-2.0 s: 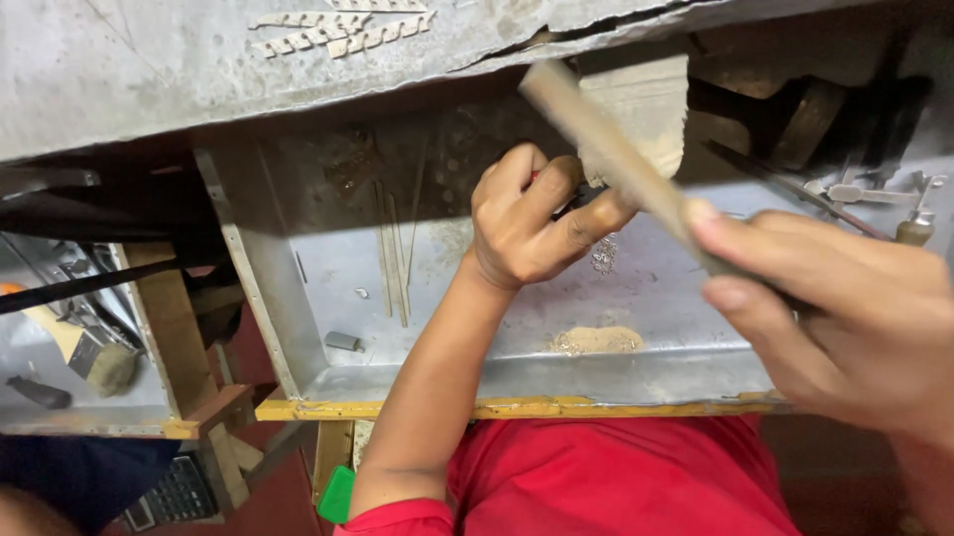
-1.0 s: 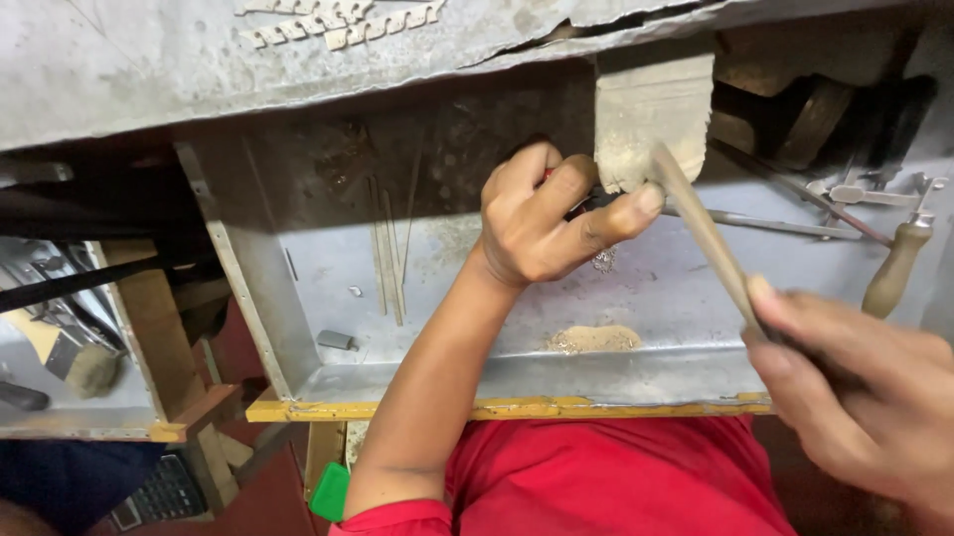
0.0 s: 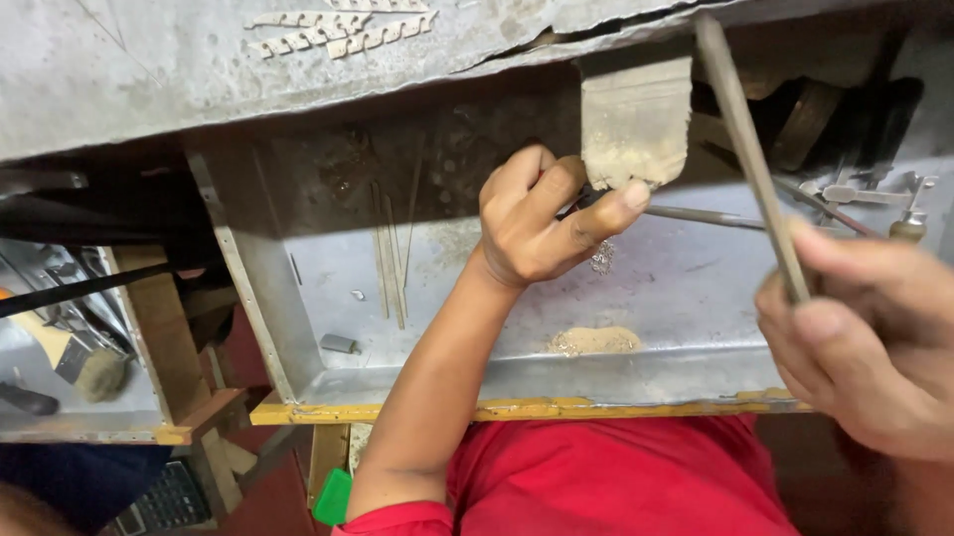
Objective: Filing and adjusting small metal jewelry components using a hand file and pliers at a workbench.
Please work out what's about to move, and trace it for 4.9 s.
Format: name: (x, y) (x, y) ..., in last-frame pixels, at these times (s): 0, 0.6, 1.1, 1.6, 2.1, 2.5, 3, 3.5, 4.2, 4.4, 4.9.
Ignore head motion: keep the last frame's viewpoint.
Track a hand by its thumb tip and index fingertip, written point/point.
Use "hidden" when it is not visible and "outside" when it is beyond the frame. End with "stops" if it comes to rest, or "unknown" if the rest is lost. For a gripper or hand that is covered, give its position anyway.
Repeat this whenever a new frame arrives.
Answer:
large flat hand file with black handle: (777, 231) (763, 222) (873, 238) (854, 211) (732, 317) (772, 214) (698, 204) (868, 255) (840, 205) (775, 288) (716, 227)
red-handled pliers: (578, 198) (580, 204) (611, 331) (612, 304) (577, 212) (570, 214) (569, 221) (600, 338) (592, 265) (572, 223) (576, 207)
tiny silver jewelry piece: hidden hidden (722, 286) (696, 259) (669, 181) (678, 208) (691, 245) (705, 285) (686, 233) (661, 187) (669, 186)
left hand: (614, 192)/(643, 193) (585, 215)/(641, 187) (661, 334)/(687, 283) (640, 302)/(669, 263) (612, 199)/(654, 187) (613, 188)/(651, 188) (593, 206)/(655, 188) (645, 325)/(672, 287) (612, 262)/(651, 238) (584, 210)/(644, 194) (614, 190)/(659, 198)
right hand: (821, 321)/(801, 221) (701, 318)/(729, 178) (733, 287)/(722, 268) (738, 306)/(757, 174) (763, 373)/(752, 302) (791, 298)/(793, 199) (726, 268)/(722, 207) (723, 287)/(725, 269) (769, 307)/(785, 180) (811, 355)/(804, 280) (740, 276)/(730, 220)

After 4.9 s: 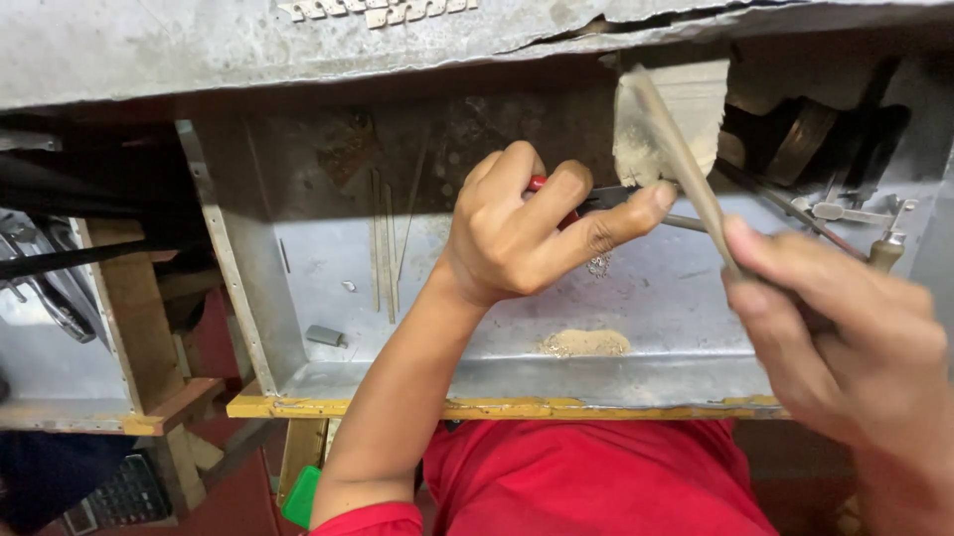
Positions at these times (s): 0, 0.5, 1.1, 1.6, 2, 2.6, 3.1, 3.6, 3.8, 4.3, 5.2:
large flat hand file with black handle: (718, 231) (752, 311) (808, 288) (829, 235) (754, 267) (719, 192) (716, 210) stops
red-handled pliers: (586, 203) (591, 202) (461, 251) (429, 250) (523, 74) (471, 190) (469, 209) (486, 214) (503, 218) (581, 207) (612, 236)
tiny silver jewelry piece: (682, 185) (686, 186) (526, 236) (456, 201) hidden hidden hidden hidden hidden hidden hidden
left hand: (624, 188)/(672, 196) (628, 188)/(673, 192) (485, 264)/(509, 250) (430, 250)/(428, 232) (520, 163)/(592, 13) (505, 203)/(498, 209) (502, 208)/(497, 215) (494, 231)/(480, 166) (522, 228)/(518, 191) (606, 208)/(611, 204) (578, 251)/(623, 217)
right hand: (739, 280)/(733, 224) (778, 361)/(768, 295) (813, 341)/(816, 284) (841, 287)/(841, 235) (768, 319)/(765, 269) (715, 215)/(730, 173) (620, 236)/(621, 234) (606, 237)/(623, 236) (620, 235)/(629, 230) (719, 190)/(729, 157) (660, 201)/(703, 169)

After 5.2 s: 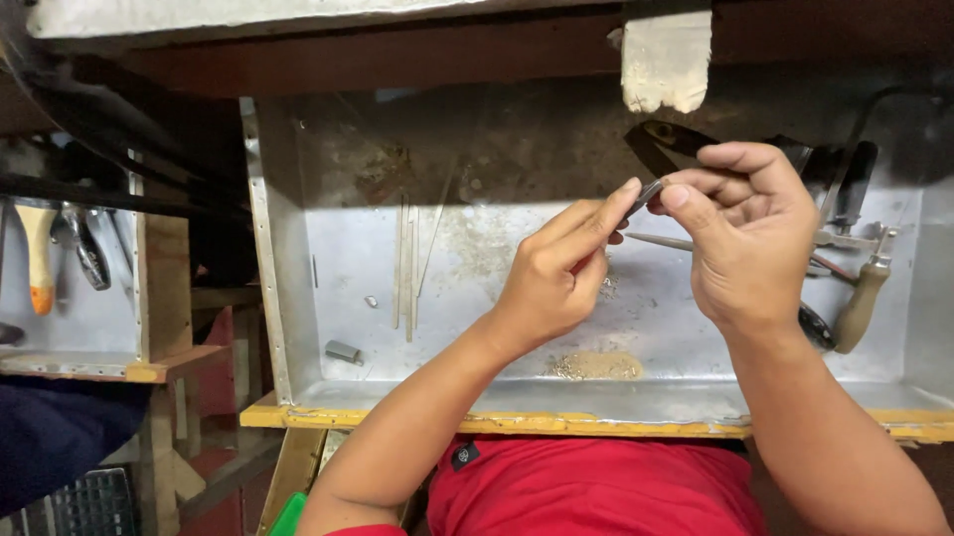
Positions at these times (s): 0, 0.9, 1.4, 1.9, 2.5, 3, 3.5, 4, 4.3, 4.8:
large flat hand file with black handle: (663, 164) (663, 164) (663, 164) (663, 164) (758, 274) (785, 258) (747, 257) (767, 267) (753, 199) (748, 231)
red-handled pliers: (623, 216) (606, 244) (609, 250) (597, 258) (585, 195) (587, 167) stops
tiny silver jewelry piece: hidden (665, 191) (669, 199) (657, 207) (658, 153) (643, 146) (651, 139) hidden hidden hidden
left hand: (591, 239)/(633, 188) (602, 258)/(645, 197) (604, 258)/(647, 205) (619, 261)/(637, 209) (600, 194)/(644, 154) (615, 169)/(640, 150) (621, 160)/(650, 148) (628, 159)/(652, 148) (600, 157)/(647, 141) (614, 163)/(652, 144)
right hand: (668, 187)/(707, 160) (659, 199)/(661, 182) (665, 206)/(667, 190) (700, 249)/(718, 198) (754, 323)/(764, 296) (782, 365)/(773, 277) (773, 360)/(751, 285) (822, 370)/(782, 295) (782, 299)/(752, 215) (774, 334)/(744, 252)

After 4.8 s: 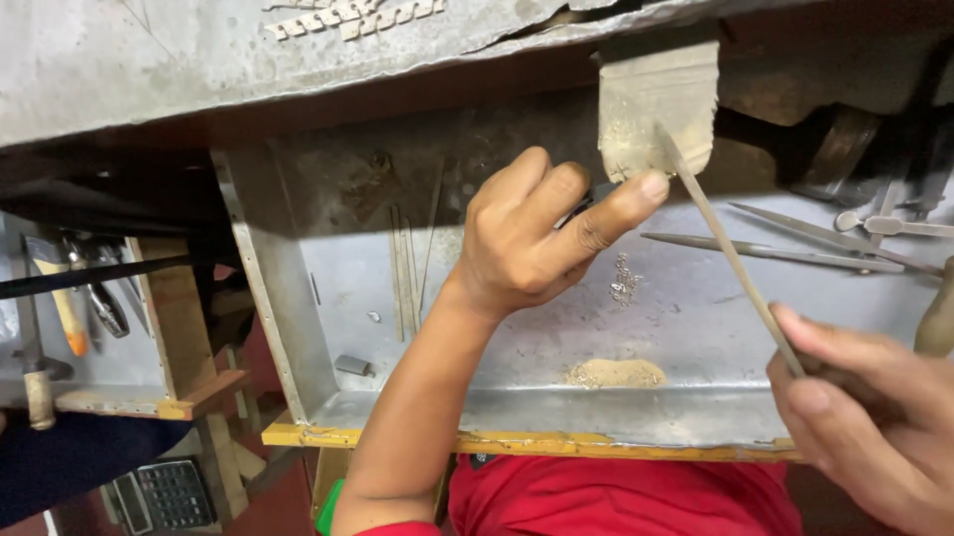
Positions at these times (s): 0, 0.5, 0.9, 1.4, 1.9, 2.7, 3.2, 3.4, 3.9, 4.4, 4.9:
large flat hand file with black handle: (771, 325) (809, 301) (723, 240) (777, 321) (794, 319) (771, 335) (797, 314) (779, 334) (934, 225) (922, 173) (871, 207)
red-handled pliers: (577, 208) (576, 210) (579, 212) (579, 210) (583, 209) (589, 211) (586, 211) (588, 208) (602, 237) (637, 291) (598, 227)
tiny silver jewelry piece: hidden hidden hidden hidden hidden hidden hidden hidden (687, 207) (730, 248) (694, 186)
left hand: (612, 198)/(655, 181) (613, 202)/(652, 185) (617, 198)/(657, 189) (607, 199)/(651, 192) (604, 198)/(649, 198) (611, 209)/(654, 200) (626, 202)/(655, 196) (610, 200)/(655, 194) (631, 232)/(666, 207) (674, 290)/(705, 242) (611, 222)/(668, 194)
right hand: (810, 400)/(775, 301) (860, 382)/(842, 300) (750, 296)/(747, 229) (816, 395)/(795, 323) (832, 395)/(793, 306) (796, 394)/(766, 320) (830, 392)/(803, 303) (803, 393)/(776, 311) (766, 231)/(762, 213) (745, 241)/(735, 232) (819, 318)/(777, 319)

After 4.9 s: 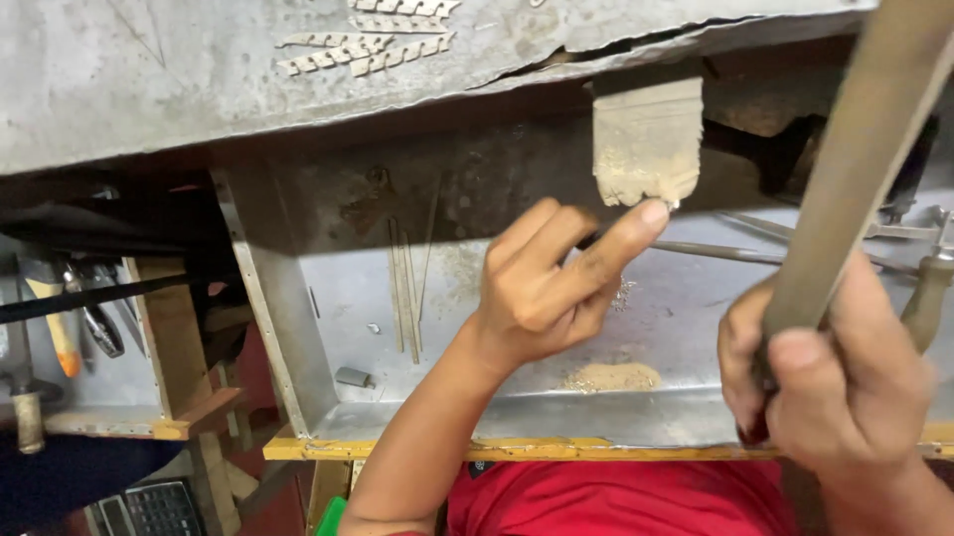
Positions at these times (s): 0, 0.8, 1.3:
large flat hand file with black handle: (827, 231) (706, 245) (711, 258)
red-handled pliers: (586, 243) (578, 224) (578, 233)
left hand: (598, 237)/(650, 212) (617, 212)/(657, 203) (600, 219)/(657, 214)
right hand: (790, 326)/(753, 325) (746, 305)/(729, 235) (749, 313)/(734, 257)

